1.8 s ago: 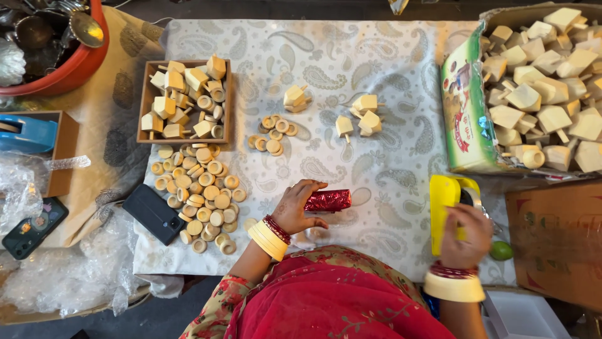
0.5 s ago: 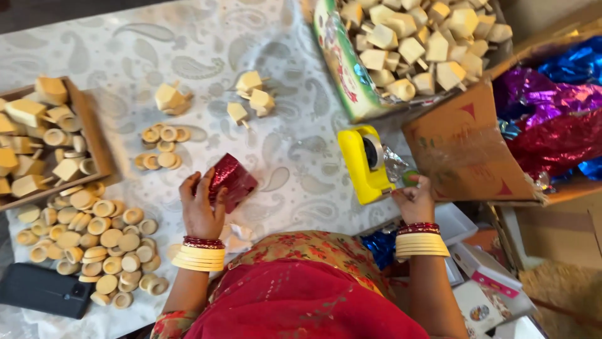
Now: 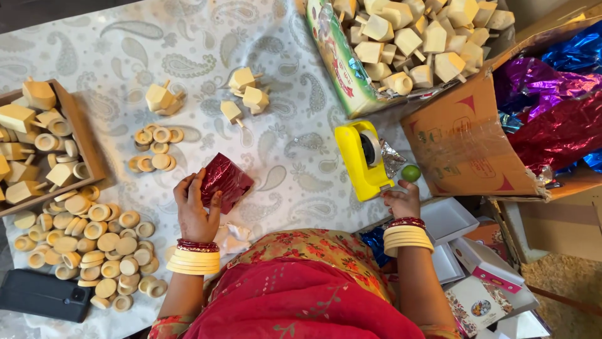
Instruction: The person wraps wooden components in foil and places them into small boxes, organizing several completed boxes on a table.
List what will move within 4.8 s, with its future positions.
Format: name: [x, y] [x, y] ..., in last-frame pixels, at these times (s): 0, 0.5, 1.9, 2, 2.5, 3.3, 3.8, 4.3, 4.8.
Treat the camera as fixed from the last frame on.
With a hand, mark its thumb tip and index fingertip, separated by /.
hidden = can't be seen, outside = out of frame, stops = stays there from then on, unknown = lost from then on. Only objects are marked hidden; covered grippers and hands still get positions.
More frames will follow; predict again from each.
red foil-wrapped box: [226, 183] [226, 180] [223, 180] [223, 180] [225, 181] [229, 180] [242, 142] [212, 23] [191, 16]
left hand: [217, 193]/[202, 170] [227, 190]/[192, 169] [227, 201]/[210, 175] [225, 201]/[207, 176] [207, 198]/[178, 171] [207, 199]/[192, 183] [208, 178]/[187, 155] [235, 171]/[215, 155] [235, 172]/[218, 158]
right hand: [386, 196]/[399, 183] [378, 210]/[388, 197] [227, 189]/[242, 174] [228, 188]/[247, 163] [234, 191]/[238, 169] [252, 182]/[254, 156] [264, 144]/[268, 126] [226, 24]/[235, 12] [193, 30]/[187, 6]

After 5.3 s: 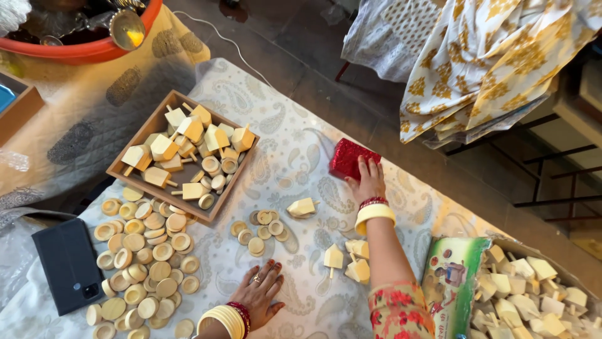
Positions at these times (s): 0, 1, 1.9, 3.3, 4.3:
red foil-wrapped box: [354, 161] [366, 172] stops
small white box base: hidden hidden hidden [281, 336] [285, 324]
printed box lid with pink sides: hidden hidden outside [286, 329] outside
left hand: [281, 304]/[279, 276] [286, 295]/[285, 267] [287, 297]/[287, 279] outside/[263, 310] outside

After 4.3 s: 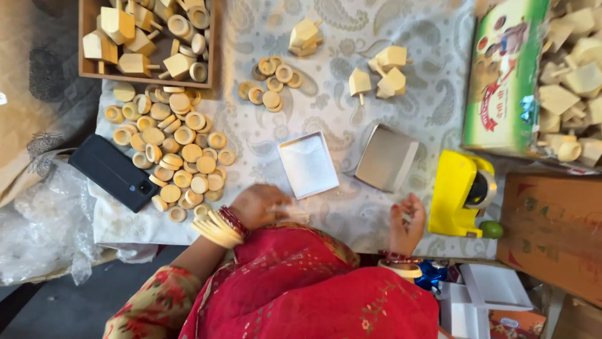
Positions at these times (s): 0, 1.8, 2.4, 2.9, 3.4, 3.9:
small white box base: [308, 165] [283, 151] [308, 158] [302, 165] [324, 165] [322, 167]
left hand: [283, 208]/[282, 189] [408, 207]/[397, 180] [283, 158]/[313, 123] [281, 175]/[296, 115] [313, 164]/[320, 123] [314, 159]/[324, 125]
right hand: [392, 207]/[403, 196] [273, 201]/[276, 193] [292, 211]/[278, 204] [288, 201]/[293, 186] [327, 170]/[326, 171] [330, 169]/[328, 168]

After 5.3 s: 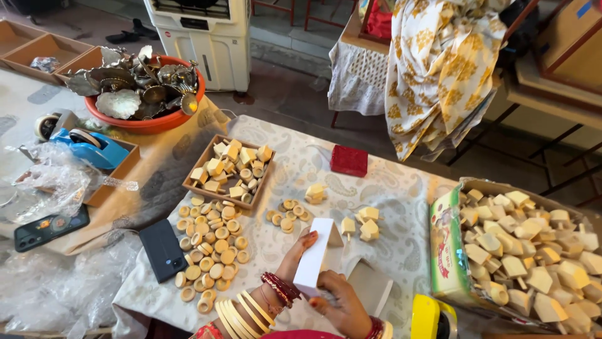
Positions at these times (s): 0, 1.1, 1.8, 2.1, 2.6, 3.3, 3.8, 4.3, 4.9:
small white box base: [320, 256] [362, 237] [346, 217] [362, 238] [343, 219] [376, 244] [370, 258] [394, 287] [373, 283]
small white cloth: hidden [377, 232] [347, 242] [376, 250] [349, 240] [357, 252] [364, 261] [389, 252] [388, 253]
left hand: [315, 237]/[325, 226] [343, 237]/[355, 233] [341, 243]/[346, 220] [364, 272]/[371, 246] [341, 230]/[344, 224] [375, 266]/[384, 257] [357, 275]/[371, 262] [373, 314]/[375, 305] [370, 311]/[365, 293]
right hand: [309, 301]/[316, 288] [377, 247]/[386, 217] [351, 272]/[358, 234] [385, 223]/[389, 199] [340, 261]/[350, 235] [386, 248]/[381, 226] [370, 273]/[362, 252] [411, 265]/[395, 257] [401, 251]/[386, 248]

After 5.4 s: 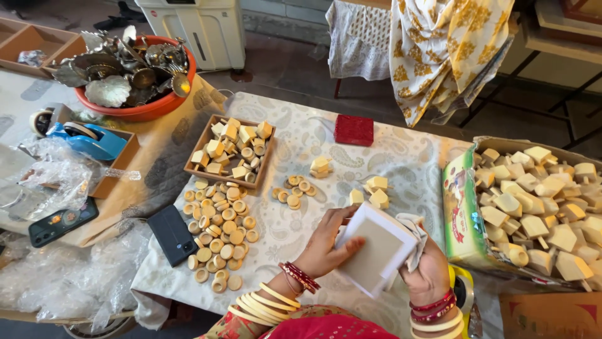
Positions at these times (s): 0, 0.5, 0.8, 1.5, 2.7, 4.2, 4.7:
small white box base: [374, 249] [366, 259] [347, 256] [341, 267] [324, 250] [313, 251] [313, 251]
printed box lid with pink sides: [385, 236] [385, 236] [385, 236] [385, 236] [385, 236] [385, 236] [371, 265]
small white cloth: [413, 235] [377, 225] hidden hidden hidden [369, 269] hidden
left hand: [360, 249]/[357, 214] [364, 279]/[345, 210] [333, 225]/[357, 208] [328, 239]/[359, 217] [322, 226]/[338, 196] [288, 231]/[278, 220] [363, 302]/[353, 231]
right hand: [420, 224]/[404, 218] [370, 241]/[373, 232] [338, 277]/[336, 267] [333, 274]/[336, 263] [326, 280]/[320, 275] [363, 294]/[367, 271] [372, 256]/[368, 250]

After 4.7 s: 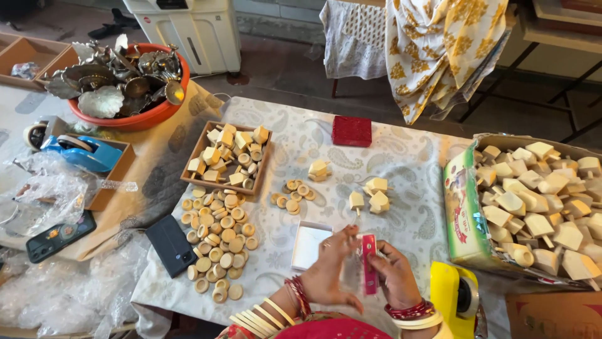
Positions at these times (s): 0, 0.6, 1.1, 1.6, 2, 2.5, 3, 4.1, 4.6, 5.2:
printed box lid with pink sides: [365, 265] [347, 258] [329, 246] [340, 259] [343, 273] [343, 255] [341, 239] [335, 208] [329, 206] [356, 244]
small white cloth: hidden hidden [339, 234] [349, 234] [357, 234] [366, 234] [349, 225] [334, 209] [331, 217] [379, 205]
left hand: [364, 302]/[352, 231] [322, 258]/[351, 209] [309, 252]/[331, 196] [313, 242]/[342, 206] [313, 224]/[323, 221] [337, 243]/[332, 227] [338, 240]/[340, 213] [316, 225]/[322, 201] [320, 232]/[320, 206] [356, 282]/[365, 260]
right hand: [372, 255]/[368, 249] [353, 236]/[355, 227] [349, 248]/[347, 237] [322, 297]/[321, 266] [362, 297]/[360, 285] [362, 249]/[366, 240] [350, 241]/[350, 221] [329, 250]/[324, 223] [328, 257]/[326, 231] [365, 240]/[353, 228]

